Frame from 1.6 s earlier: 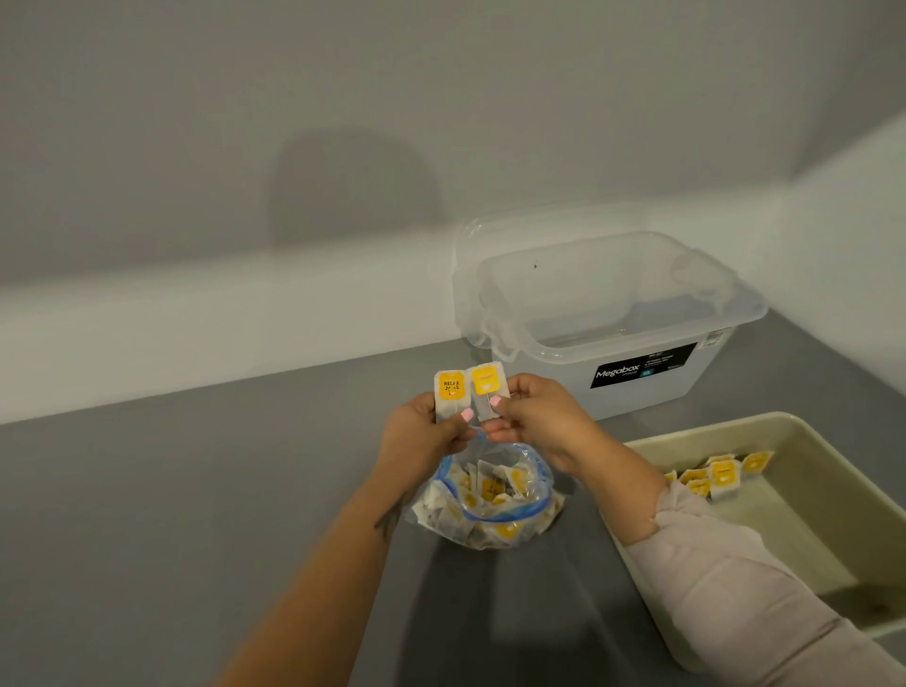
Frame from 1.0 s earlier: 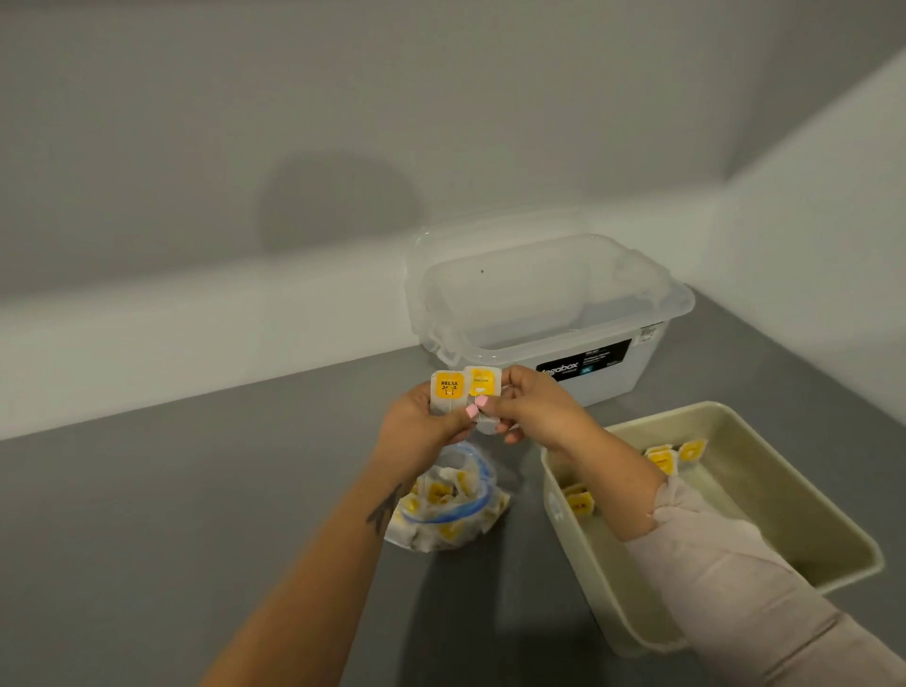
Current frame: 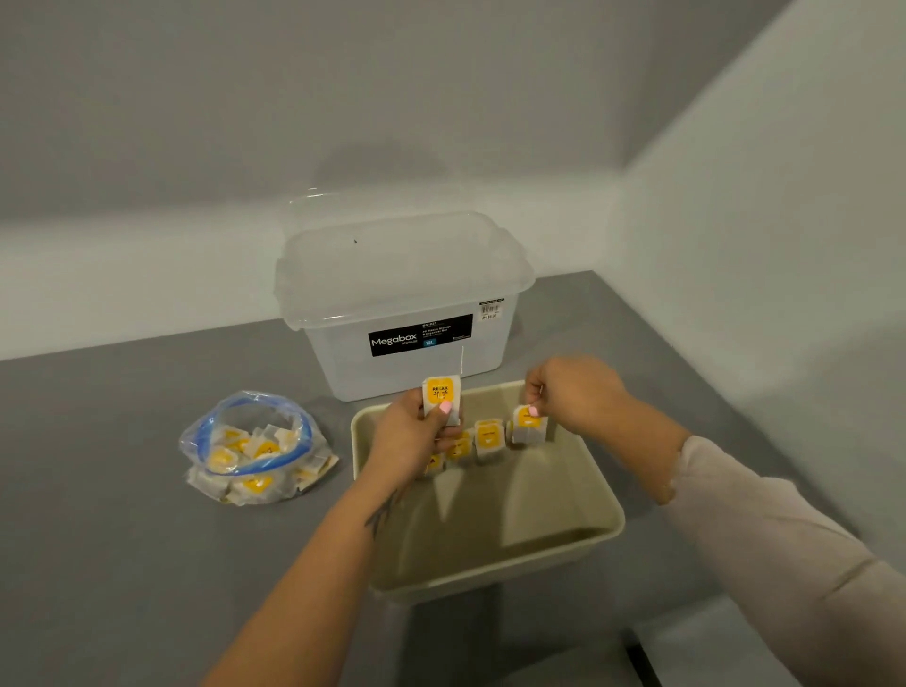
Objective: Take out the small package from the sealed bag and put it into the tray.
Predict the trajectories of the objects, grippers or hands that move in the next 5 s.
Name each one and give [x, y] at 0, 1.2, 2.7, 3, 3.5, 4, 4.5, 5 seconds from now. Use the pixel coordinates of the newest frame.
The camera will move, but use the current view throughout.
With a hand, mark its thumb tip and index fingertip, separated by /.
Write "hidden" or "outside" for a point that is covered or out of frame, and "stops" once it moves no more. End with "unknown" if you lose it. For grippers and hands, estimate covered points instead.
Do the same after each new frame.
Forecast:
white tea bag with yellow label: [440, 398] [446, 397] [530, 451] stops
left hand: [444, 400]/[445, 399] [448, 398]/[448, 394] [388, 406]/[390, 390] [387, 407]/[390, 389] [391, 408]/[392, 390] [394, 407]/[390, 387] [301, 391]/[313, 377] [226, 399]/[227, 370]
right hand: [538, 401]/[530, 404] [529, 419]/[518, 409] [531, 434]/[530, 425] [533, 444]/[526, 420] [531, 432]/[526, 423] [519, 438]/[516, 420] [393, 384]/[403, 380] [256, 397]/[249, 404]

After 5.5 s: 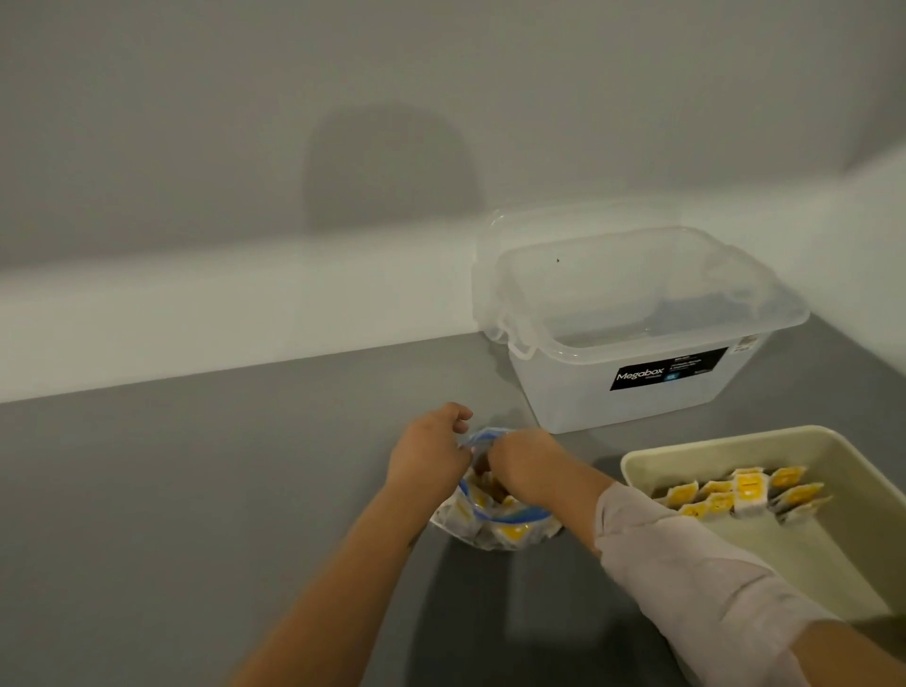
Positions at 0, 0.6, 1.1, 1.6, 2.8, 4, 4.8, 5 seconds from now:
white tea bag with yellow label: hidden [489, 471] [487, 390] [506, 391] [816, 479] [774, 518] stops
white tea bag with yellow label: hidden hidden hidden hidden [717, 437] [713, 455] [736, 461] [754, 468]
left hand: [468, 442]/[467, 406] [471, 432]/[467, 411] [477, 378]/[490, 397] [519, 409]/[512, 392] [729, 449]/[723, 437] [729, 468]/[706, 444] [753, 477]/[731, 450] [768, 482]/[745, 451]
right hand: [491, 471]/[490, 468] [497, 453]/[496, 449] [488, 396]/[505, 395] [502, 385]/[519, 379] [832, 470]/[837, 463] [808, 506]/[783, 499] [795, 455]/[789, 458] [772, 448]/[762, 441]

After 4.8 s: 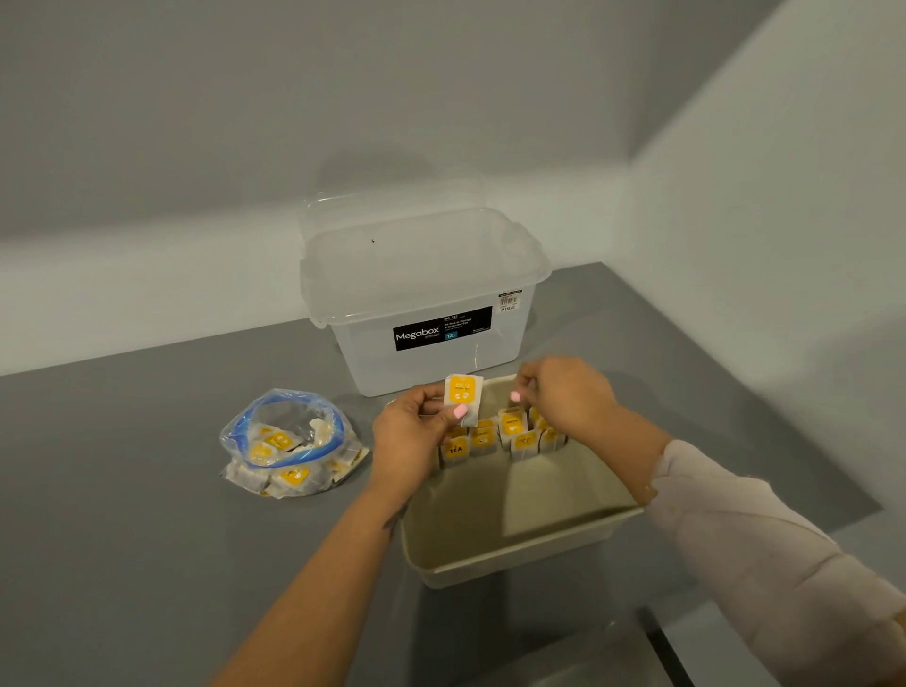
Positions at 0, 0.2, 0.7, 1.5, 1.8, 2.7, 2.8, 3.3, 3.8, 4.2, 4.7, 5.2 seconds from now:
white tea bag with yellow label: [462, 395] [473, 399] [484, 428] [493, 452] stops
white tea bag with yellow label: hidden hidden hidden hidden hidden hidden hidden hidden hidden [290, 424] [292, 425] [287, 398]
white tea bag with yellow label: hidden hidden hidden hidden hidden hidden hidden hidden hidden [275, 416] [276, 403] [257, 372]
left hand: [463, 404]/[454, 385] [473, 407]/[462, 385] [398, 402]/[417, 376] [392, 417]/[417, 393] [395, 416]/[418, 395] [335, 401]/[354, 385] [311, 398]/[332, 381] [248, 409]/[251, 379] [256, 427]/[265, 389] [266, 410]/[275, 383] [268, 387]/[265, 396] [247, 357]/[249, 364]
right hand: [513, 387]/[516, 391] [476, 379]/[476, 376] [494, 406]/[489, 411] [499, 436]/[492, 437] [500, 436]/[493, 431] [428, 402]/[431, 397] [411, 399]/[413, 395] [284, 406]/[286, 408] [264, 440]/[285, 435] [295, 403]/[277, 401] [287, 407]/[284, 391] [291, 379]/[276, 369]

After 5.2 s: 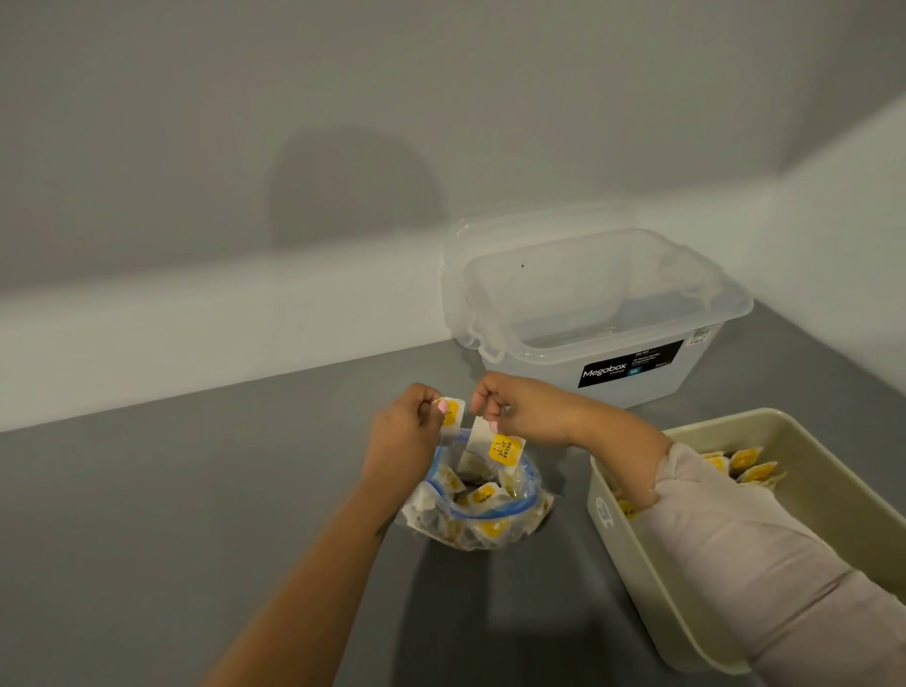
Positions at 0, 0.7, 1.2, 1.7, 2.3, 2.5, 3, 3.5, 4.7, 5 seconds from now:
white tea bag with yellow label: [498, 446] [510, 433] [505, 386] [562, 398] [692, 473] [680, 496] [667, 511] stops
white tea bag with yellow label: [449, 414] [467, 419] [466, 403] [571, 435] [619, 429] [621, 439] [618, 446] [629, 445] [640, 522] [633, 525]
left hand: [438, 398]/[440, 405] [488, 422]/[471, 409] [485, 397]/[469, 391] [585, 428]/[560, 403] [614, 427]/[624, 429] [616, 438]/[623, 438] [612, 443]/[612, 436] [624, 441]/[612, 429] [607, 474]/[598, 433] [608, 473]/[598, 432]
right hand: [493, 423]/[473, 412] [493, 403]/[480, 390] [506, 397]/[514, 385] [581, 377]/[573, 376] [703, 451]/[694, 449] [700, 472]/[685, 474] [686, 493]/[667, 492] [681, 471]/[678, 473] [650, 501]/[641, 511] [640, 499]/[628, 495]

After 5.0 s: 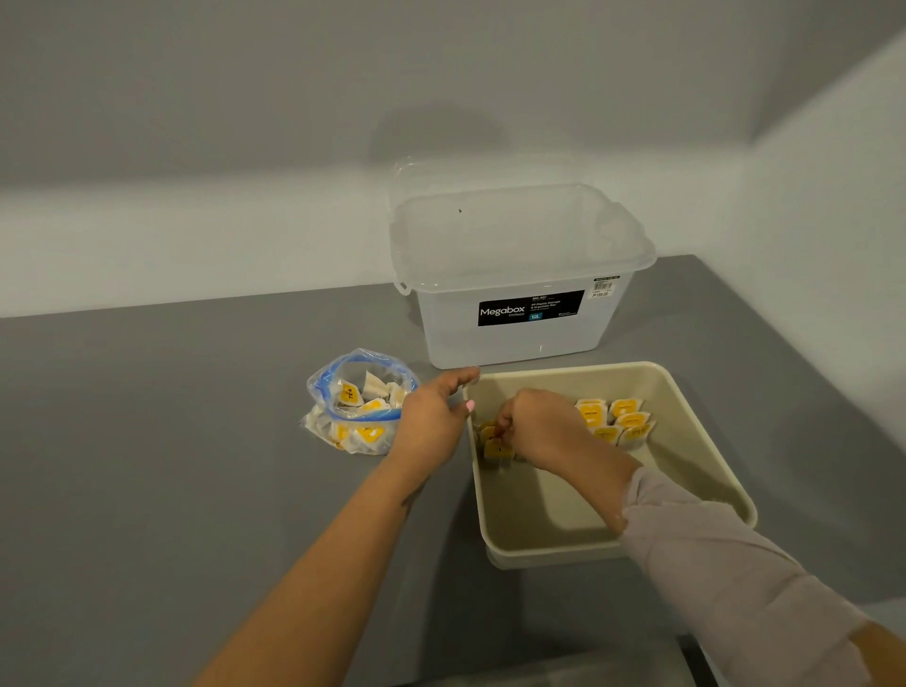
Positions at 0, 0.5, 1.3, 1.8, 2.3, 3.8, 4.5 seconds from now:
white tea bag with yellow label: hidden hidden hidden hidden [371, 392] [345, 339] [349, 327]
left hand: [471, 396]/[473, 362] [472, 397]/[475, 365] [385, 350]/[399, 334] [338, 357]/[345, 341] [349, 348]/[354, 341] [345, 339]/[342, 329] [346, 328]/[347, 315]
right hand: [503, 426]/[499, 424] [502, 427]/[497, 431] [443, 365]/[454, 364] [381, 377]/[375, 381] [377, 365]/[381, 373] [375, 383]/[391, 375] [370, 334]/[385, 338]

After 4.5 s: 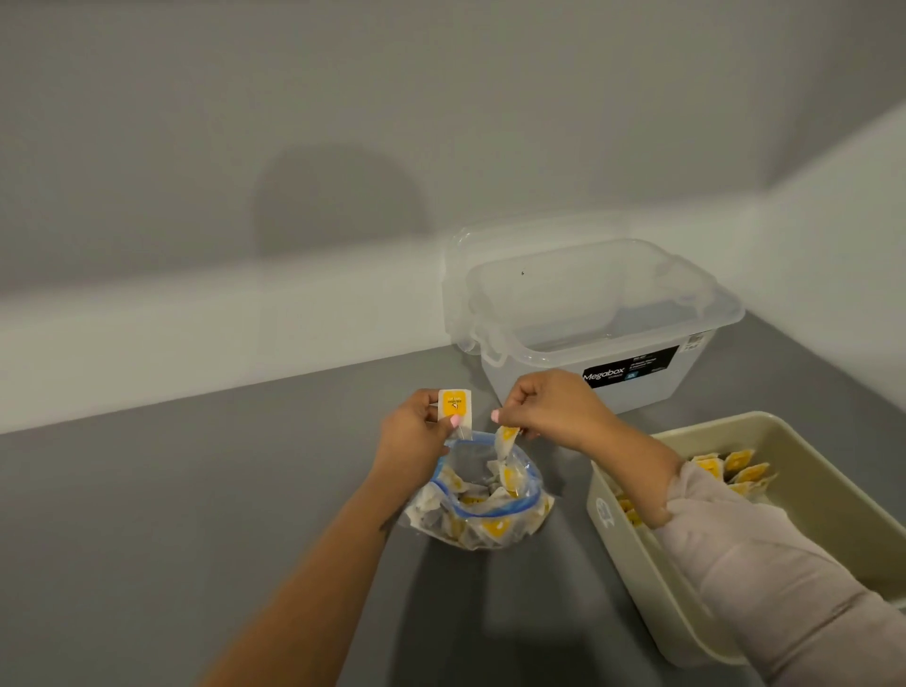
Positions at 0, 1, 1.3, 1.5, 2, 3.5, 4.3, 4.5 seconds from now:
white tea bag with yellow label: [453, 409] [562, 452] [640, 443] [686, 456] [677, 433] [642, 427] [691, 446] [695, 476]
white tea bag with yellow label: [507, 436] [591, 415] [679, 414] [724, 424] [748, 467] [651, 536] [670, 541] [670, 541]
left hand: [454, 411]/[445, 396] [572, 423]/[566, 417] [661, 429]/[653, 420] [701, 435]/[697, 430] [661, 453]/[686, 418] [639, 448]/[636, 409] [685, 465]/[682, 429] [623, 444]/[632, 412]
right hand: [495, 419]/[510, 420] [588, 407]/[566, 382] [673, 408]/[651, 388] [711, 416]/[693, 394] [733, 454]/[727, 447] [646, 507]/[636, 499] [688, 431]/[687, 430] [694, 461]/[692, 457]

